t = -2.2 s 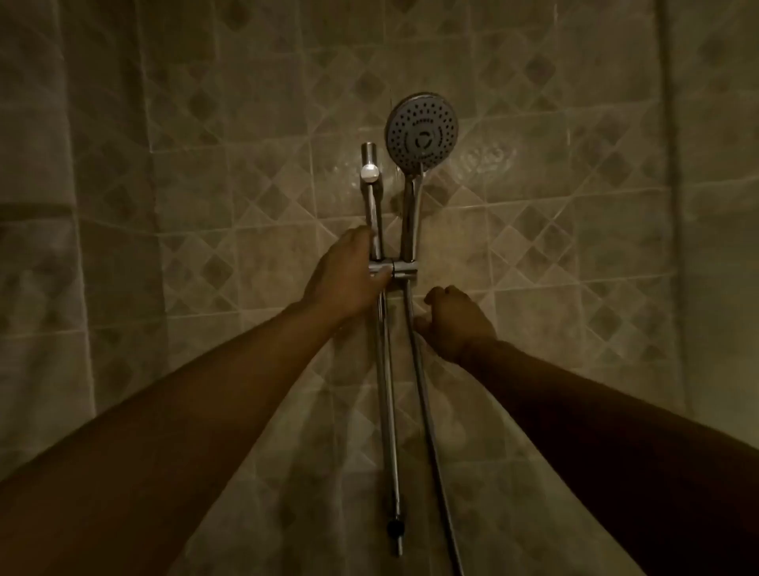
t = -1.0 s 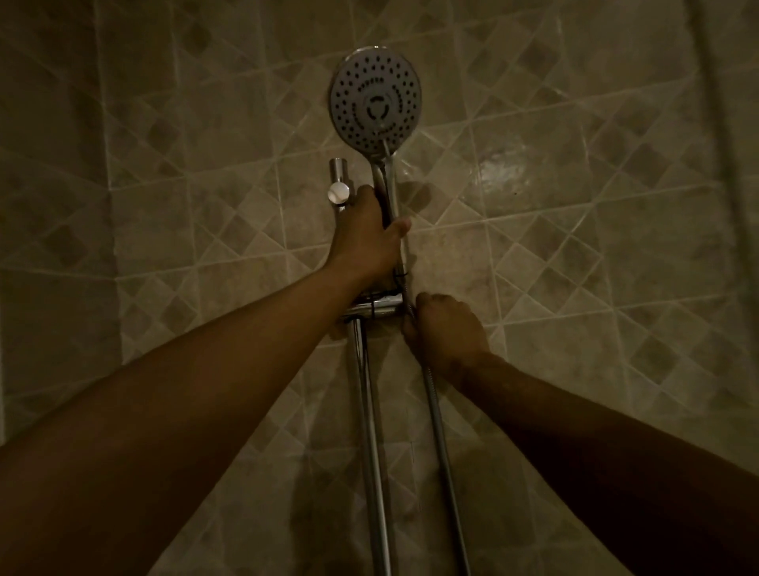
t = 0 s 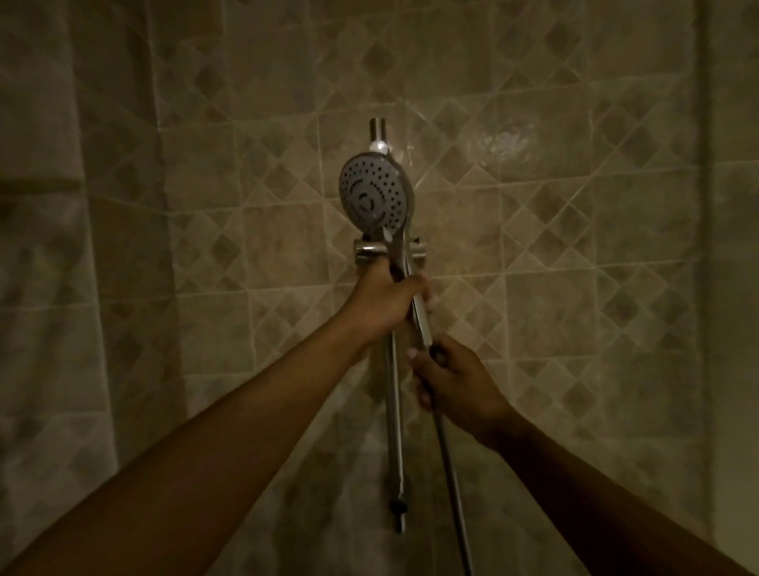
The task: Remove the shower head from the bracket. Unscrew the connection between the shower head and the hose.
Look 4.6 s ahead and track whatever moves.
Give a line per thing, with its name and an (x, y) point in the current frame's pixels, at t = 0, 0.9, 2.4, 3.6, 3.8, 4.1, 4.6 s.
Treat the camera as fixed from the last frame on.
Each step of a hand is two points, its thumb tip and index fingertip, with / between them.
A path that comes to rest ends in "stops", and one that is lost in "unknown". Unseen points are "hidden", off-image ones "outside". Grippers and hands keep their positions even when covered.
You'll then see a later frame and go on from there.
chrome handheld shower head: (389, 226) outside outside outside outside outside outside
metal shower hose: (451, 475) outside outside outside outside outside outside
left hand: (422, 281)/(423, 281) outside outside outside outside outside outside
right hand: (411, 350)/(413, 362) outside outside outside outside outside outside

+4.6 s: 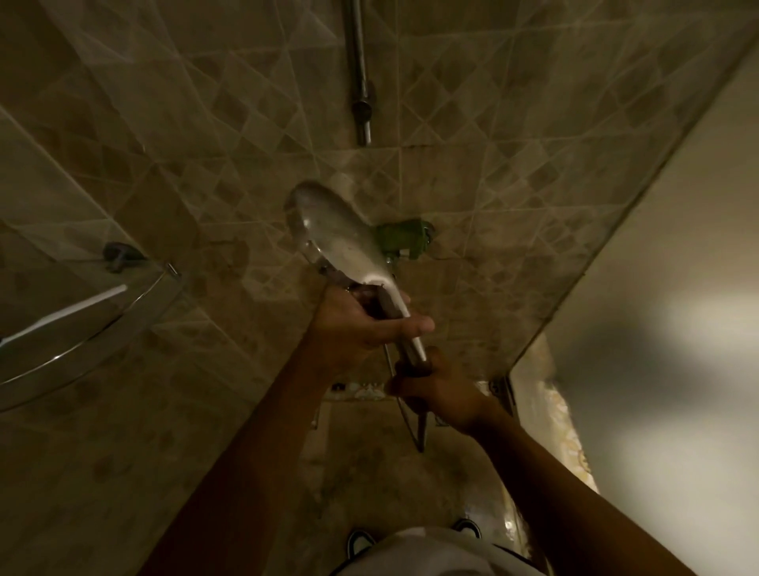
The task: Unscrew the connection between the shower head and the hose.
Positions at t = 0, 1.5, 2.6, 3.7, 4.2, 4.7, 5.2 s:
chrome handheld shower head: (362, 264) (365, 249) (403, 252) (380, 249) (396, 252) (411, 259) (419, 264)
left hand: (426, 327)/(404, 307) (429, 311)/(395, 305) (415, 310)/(416, 279) (446, 284)/(431, 316) (410, 289)/(436, 278) (417, 302)/(429, 280) (440, 332)/(436, 290)
right hand: (388, 385)/(411, 392) (376, 386)/(396, 389) (383, 355)/(399, 372) (381, 376)/(379, 363) (382, 365)/(395, 373) (392, 363)/(407, 371) (379, 388)/(387, 396)

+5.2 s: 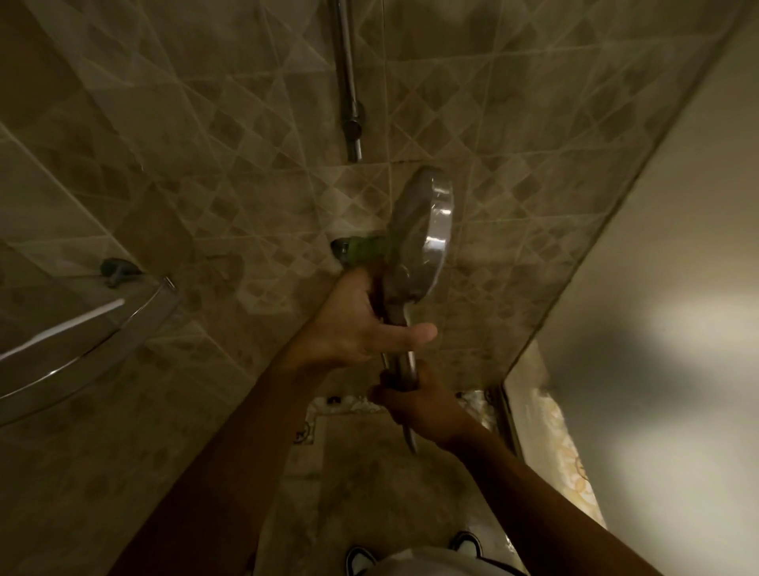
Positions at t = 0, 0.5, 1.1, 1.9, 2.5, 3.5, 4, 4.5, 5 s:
chrome handheld shower head: (409, 271) (386, 252) (377, 244) (397, 262) (403, 240) (394, 243) (391, 248) (373, 242) (374, 237)
metal shower hose: (412, 442) (412, 442) (418, 430) (416, 425) (412, 429) (420, 421) (412, 429) stops
left hand: (431, 334)/(425, 294) (442, 275)/(434, 291) (393, 282)/(415, 262) (428, 293)/(425, 257) (442, 263)/(428, 279) (420, 296)/(416, 275) (431, 280)/(421, 284) (410, 253)/(408, 270) (410, 245)/(400, 277)
right hand: (374, 393)/(382, 400) (377, 373)/(392, 388) (383, 356)/(393, 369) (380, 365)/(395, 377) (378, 364)/(393, 380) (392, 349)/(410, 365) (378, 363)/(401, 377) (381, 359)/(390, 374) (372, 352)/(381, 364)

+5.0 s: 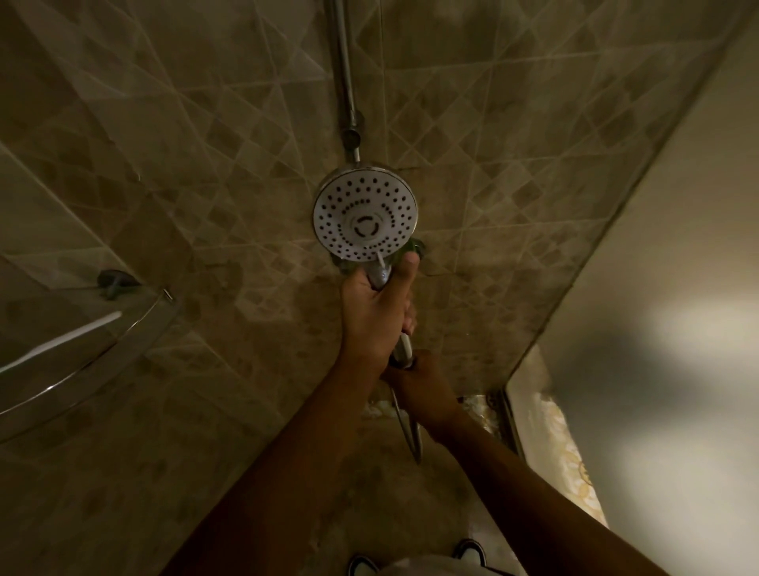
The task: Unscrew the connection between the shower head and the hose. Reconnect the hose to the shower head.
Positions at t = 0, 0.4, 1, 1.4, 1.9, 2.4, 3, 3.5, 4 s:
chrome handheld shower head: (374, 249) (350, 230) (328, 182) (282, 31) outside outside outside outside outside
metal shower hose: (416, 442) (416, 445) (418, 386) (419, 293) (407, 78) outside outside outside outside
left hand: (411, 257)/(400, 289) (391, 238)/(377, 267) (366, 196)/(353, 228) (333, 54)/(317, 95) outside outside outside outside outside
right hand: (373, 364)/(382, 377) (384, 373)/(394, 395) (401, 260)/(384, 264) (386, 56)/(382, 55) outside outside outside outside outside

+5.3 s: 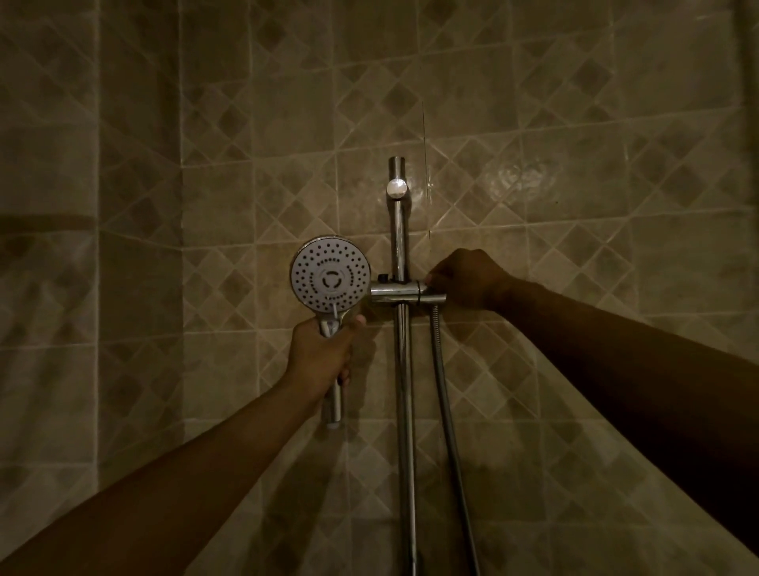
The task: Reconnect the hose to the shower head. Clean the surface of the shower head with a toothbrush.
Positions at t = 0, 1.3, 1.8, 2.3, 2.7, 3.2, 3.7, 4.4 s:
chrome handheld shower head: (331, 305) outside outside outside outside outside outside outside
metal shower hose: (449, 433) hidden hidden hidden outside stops
left hand: (360, 317)/(343, 338) outside outside outside outside outside outside outside
right hand: (430, 275)/(434, 294) outside outside outside outside outside outside outside

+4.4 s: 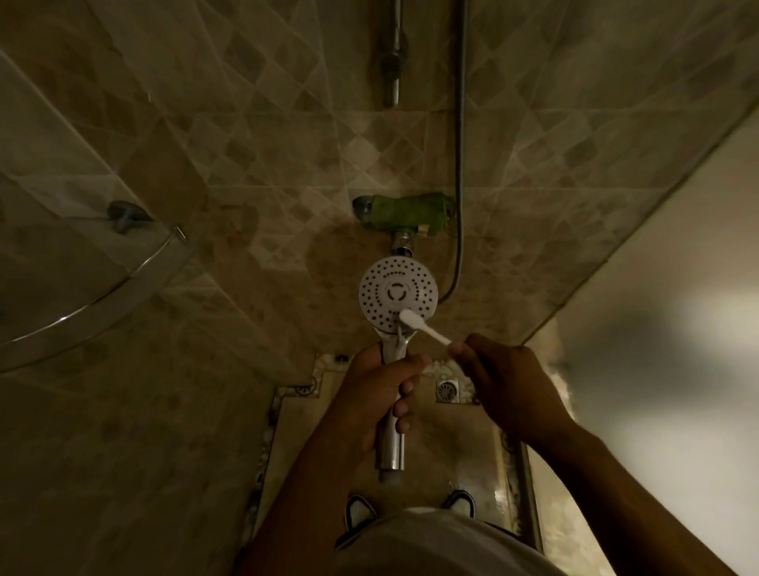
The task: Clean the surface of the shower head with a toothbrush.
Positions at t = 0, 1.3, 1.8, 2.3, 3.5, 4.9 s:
chrome handheld shower head: (395, 329) (403, 338) (406, 340) (414, 345) (411, 348) (401, 340)
white toothbrush: (434, 334) (464, 300) (442, 304) (443, 293) (436, 317) (438, 331)
left hand: (427, 358)/(417, 358) (432, 370)/(417, 371) (435, 372)/(421, 374) (436, 377)/(429, 375) (432, 378)/(424, 380) (430, 370)/(418, 373)
right hand: (460, 340)/(464, 366) (479, 315)/(478, 350) (465, 315)/(469, 354) (460, 303)/(454, 340) (456, 326)/(466, 360) (460, 346)/(465, 377)

